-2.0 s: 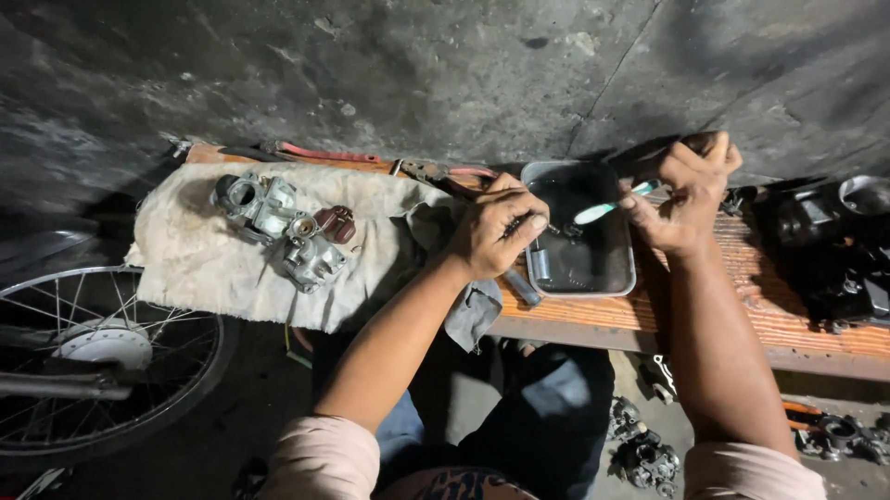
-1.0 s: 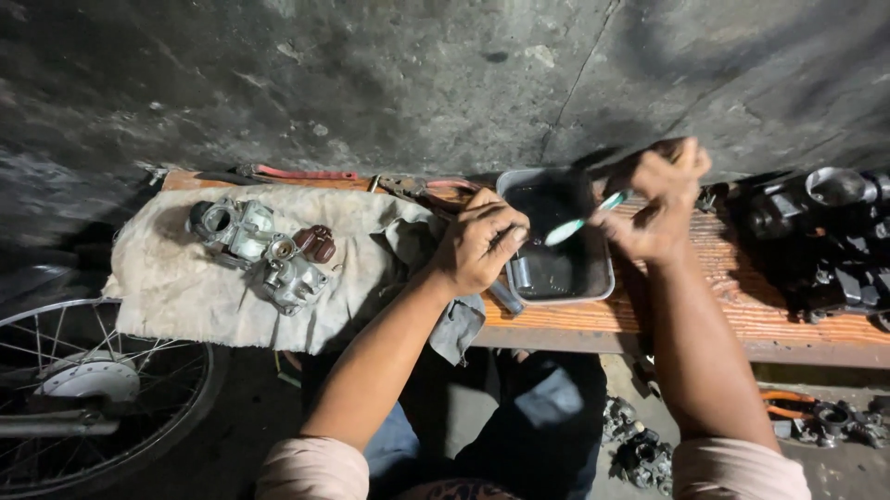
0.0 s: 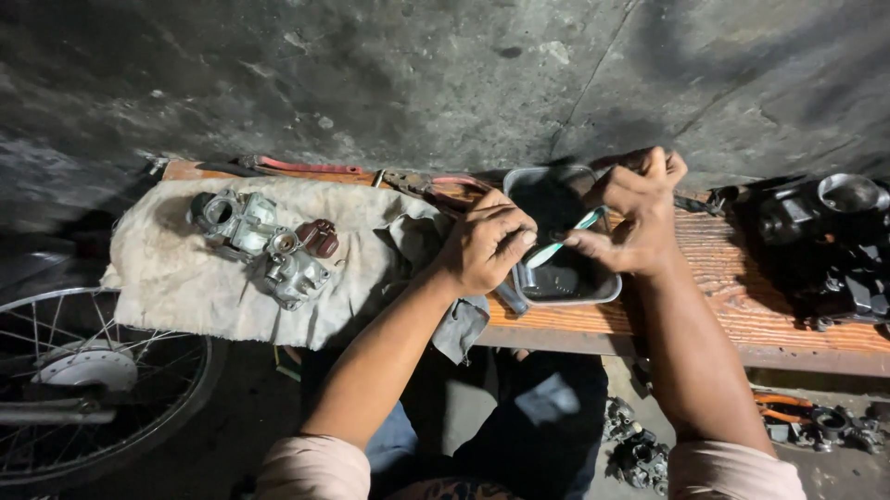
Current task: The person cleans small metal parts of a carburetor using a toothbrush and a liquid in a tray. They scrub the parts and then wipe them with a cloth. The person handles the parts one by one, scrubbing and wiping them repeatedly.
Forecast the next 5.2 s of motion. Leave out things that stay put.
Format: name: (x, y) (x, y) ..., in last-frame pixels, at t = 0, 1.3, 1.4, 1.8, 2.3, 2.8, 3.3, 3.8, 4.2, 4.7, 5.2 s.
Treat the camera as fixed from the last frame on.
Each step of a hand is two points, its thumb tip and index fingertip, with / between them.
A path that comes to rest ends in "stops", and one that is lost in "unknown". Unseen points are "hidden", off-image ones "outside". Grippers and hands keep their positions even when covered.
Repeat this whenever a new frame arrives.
green and white toothbrush: (574, 232) (591, 225) (579, 233) (588, 229) (583, 230) (592, 223) (596, 216) (600, 211) (588, 214) (586, 207) (581, 207)
thin brass carburetor needle: (540, 244) (539, 243) (543, 242) (543, 242) (542, 244) (540, 242) (535, 238) (537, 228) (534, 230) (526, 230) (519, 230)
left hand: (533, 233)/(534, 238) (529, 233)/(529, 245) (534, 234)/(532, 246) (532, 240)/(532, 241) (531, 239)/(528, 240) (532, 235)/(528, 249) (527, 236)/(524, 243) (527, 230)/(528, 230) (538, 234)/(537, 228) (528, 230)/(523, 223) (522, 229)/(519, 223)
right hand: (554, 241)/(587, 213) (579, 235)/(601, 211) (567, 245)/(590, 220) (572, 234)/(613, 219) (568, 238)/(605, 215) (578, 229)/(601, 209) (590, 223)/(626, 206) (589, 210)/(636, 211) (573, 218)/(600, 211) (571, 209)/(601, 207) (563, 207)/(587, 204)

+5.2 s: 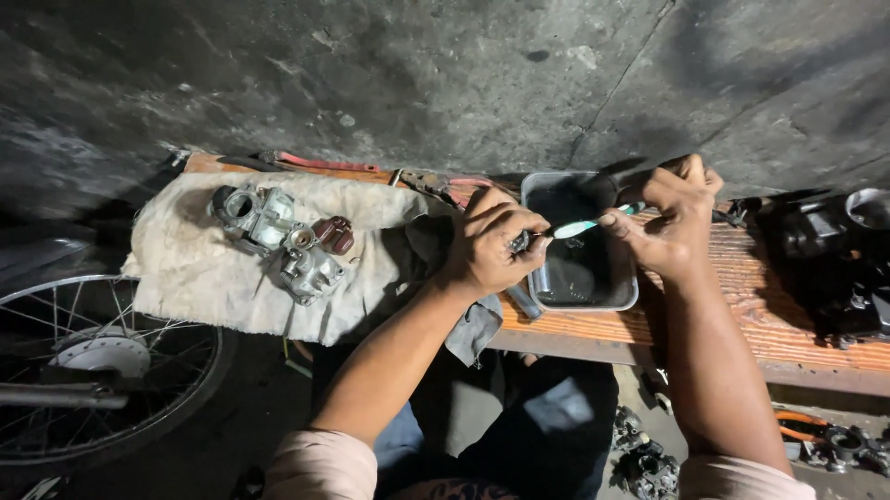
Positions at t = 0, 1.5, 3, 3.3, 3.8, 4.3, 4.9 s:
green and white toothbrush: (613, 215) (638, 204) (593, 214) (602, 205) stops
thin brass carburetor needle: (547, 235) (553, 225) (504, 207) (487, 196) (441, 224) (451, 239) hidden
gray wiping rag: (460, 297) (460, 297) (460, 297) (460, 297) (460, 297) (450, 261) (440, 260)
left hand: (550, 234)/(546, 228) (551, 229)/(549, 219) (507, 213)/(501, 194) (491, 204)/(482, 183) (449, 225)/(447, 213) (454, 243)/(456, 232) (449, 242)/(443, 229)
right hand: (593, 214)/(617, 211) (628, 204)/(651, 199) (597, 222)/(609, 198) (624, 201)/(639, 175) (475, 303)/(479, 263) (466, 241)/(467, 226) (437, 234)/(446, 227)

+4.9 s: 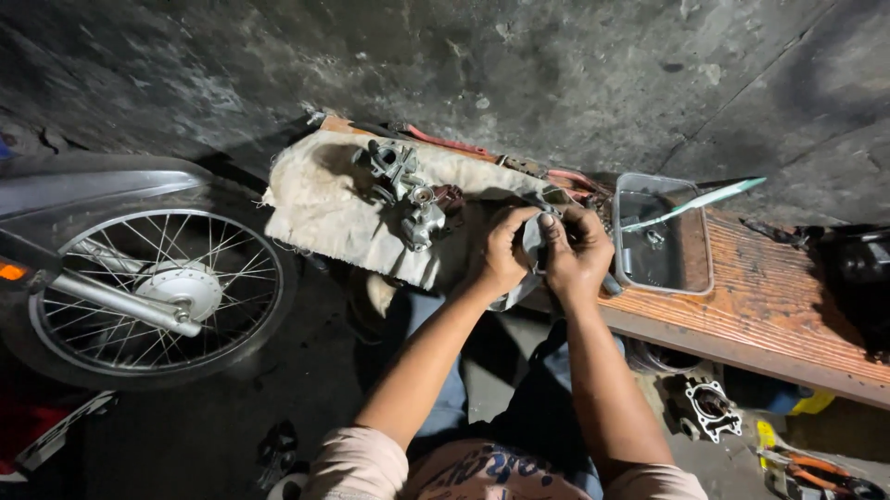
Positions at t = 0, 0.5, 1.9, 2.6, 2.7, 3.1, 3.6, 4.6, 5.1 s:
thin brass carburetor needle: hidden hidden (526, 212) (536, 218) (532, 220) (536, 228) (527, 220) (510, 219) hidden
gray wiping rag: (534, 243) (547, 237) (532, 254) (532, 258) (529, 259) (527, 263) (530, 256) stops
left hand: (545, 229)/(544, 215) (535, 227)/(536, 219) (532, 223)/(521, 205) (535, 223)/(535, 215) (530, 221)/(530, 214) (527, 221)/(531, 222) (528, 218)/(525, 220) (506, 218)/(503, 218) (474, 189)/(473, 189)
right hand: (544, 217)/(553, 212) (568, 210)/(558, 221) (549, 225)/(546, 223) (540, 231)/(539, 232) (530, 234)/(531, 236) (529, 238)/(528, 234) (555, 226)/(551, 228) (573, 228)/(566, 226) (565, 223)/(571, 218)

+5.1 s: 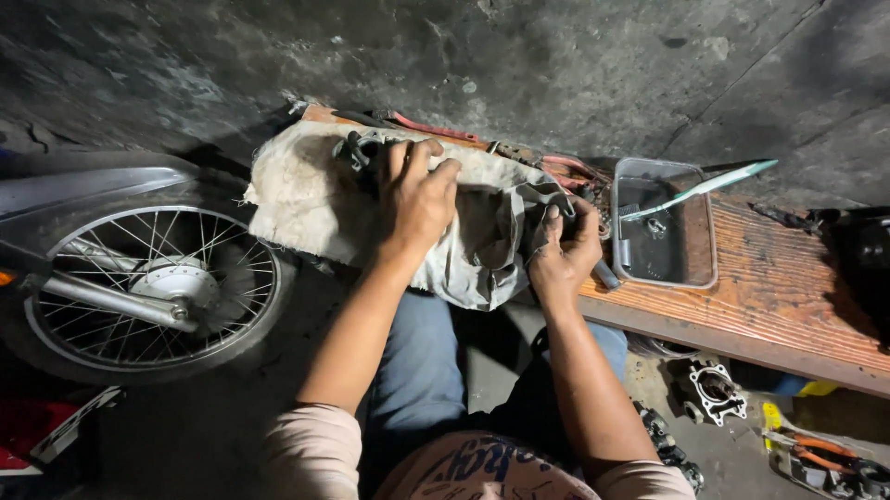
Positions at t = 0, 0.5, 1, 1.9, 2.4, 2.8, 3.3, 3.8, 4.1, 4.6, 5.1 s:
green and white toothbrush: (698, 189) (698, 189) (698, 189) (748, 188) (731, 200) (734, 207) (750, 202) (755, 201) (759, 196) (756, 203) (729, 213)
gray wiping rag: (519, 236) (516, 234) (540, 204) (553, 214) stops
small metal carburetor cap: (656, 225) (656, 225) (656, 225) hidden hidden hidden hidden (694, 237) (692, 194) (700, 199) (694, 214)
left hand: (457, 173)/(456, 173) (464, 172)/(459, 180) (536, 183)/(543, 172) (686, 215)/(700, 202) (683, 224)/(680, 233) (683, 234)/(682, 241) (661, 236)/(670, 240) (682, 236)/(698, 227) (674, 204)/(714, 166) (682, 205)/(723, 164) (684, 214)/(725, 180)
right hand: (554, 207)/(560, 201) (544, 211)/(552, 206) (494, 250)/(515, 219) (778, 200)/(781, 179) (723, 220)/(720, 200) (742, 219)/(742, 196) (763, 210)/(764, 199) (766, 207)/(773, 194) (773, 196)/(797, 202) (767, 201)/(792, 208) (735, 214)/(772, 216)

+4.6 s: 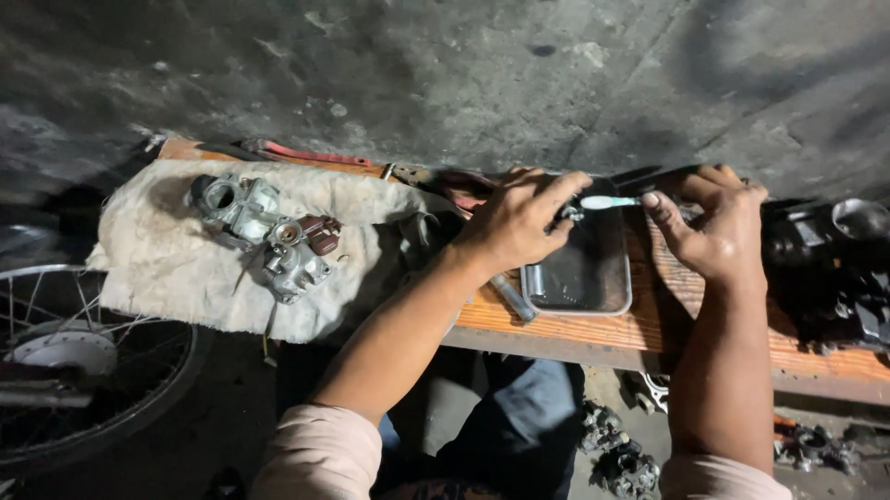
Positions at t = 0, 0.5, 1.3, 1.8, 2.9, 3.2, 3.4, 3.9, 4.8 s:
green and white toothbrush: (641, 201) (618, 213) (620, 217) (645, 205) (617, 205) (644, 186) (618, 210) (629, 201) (625, 194)
small metal carburetor cap: (570, 212) (569, 227) (573, 227) (577, 223) (573, 208) (567, 194) (573, 198) (582, 195) (578, 190)
left hand: (562, 217)/(587, 174) (567, 224)/(594, 189) (576, 232)/(600, 194) (570, 229)/(590, 195) (574, 229)/(588, 173) (564, 217)/(566, 163) (571, 227)/(584, 170) (583, 215)/(590, 165) (567, 216)/(584, 162)
right hand: (644, 202)/(671, 205) (619, 217)/(655, 214) (621, 217)/(653, 223) (643, 204)/(668, 203) (616, 203)/(626, 202) (648, 185)/(670, 197) (619, 204)/(637, 209) (625, 196)/(638, 198) (624, 193)/(665, 210)

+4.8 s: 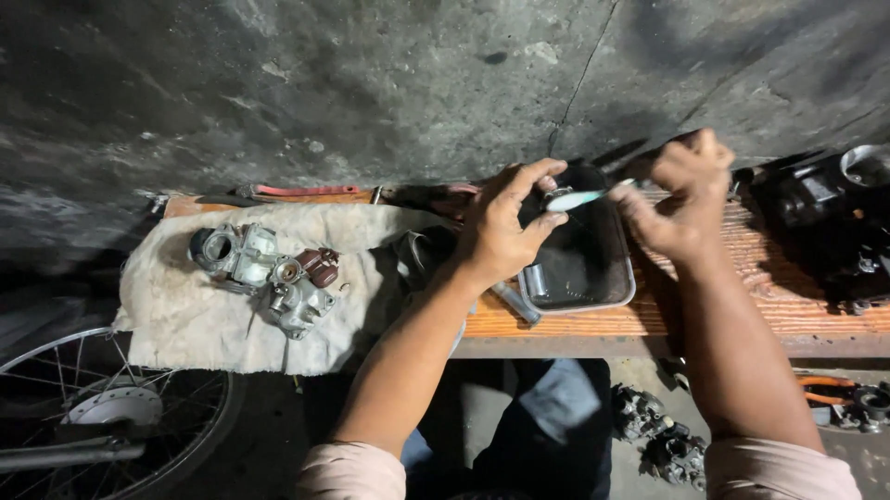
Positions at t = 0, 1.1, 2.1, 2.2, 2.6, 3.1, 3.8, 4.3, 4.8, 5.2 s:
green and white toothbrush: (609, 192) (605, 198) (615, 192) (631, 182) (621, 189) (617, 186) (610, 196) (596, 202) (594, 204) (620, 187)
left hand: (554, 221)/(560, 167) (558, 224)/(566, 175) (555, 226)/(569, 171) (552, 225)/(563, 172) (555, 224)/(566, 176) (552, 223)/(562, 174) (547, 216)/(560, 176) (558, 224)/(558, 184) (558, 223)/(554, 183) (554, 220)/(548, 182)
right hand: (610, 189)/(654, 201) (605, 202)/(617, 185) (616, 187)/(652, 199) (629, 177)/(671, 194) (619, 187)/(639, 186) (611, 187)/(630, 180) (601, 197)/(637, 192) (591, 205)/(618, 194) (589, 206)/(610, 189) (615, 186)/(638, 178)

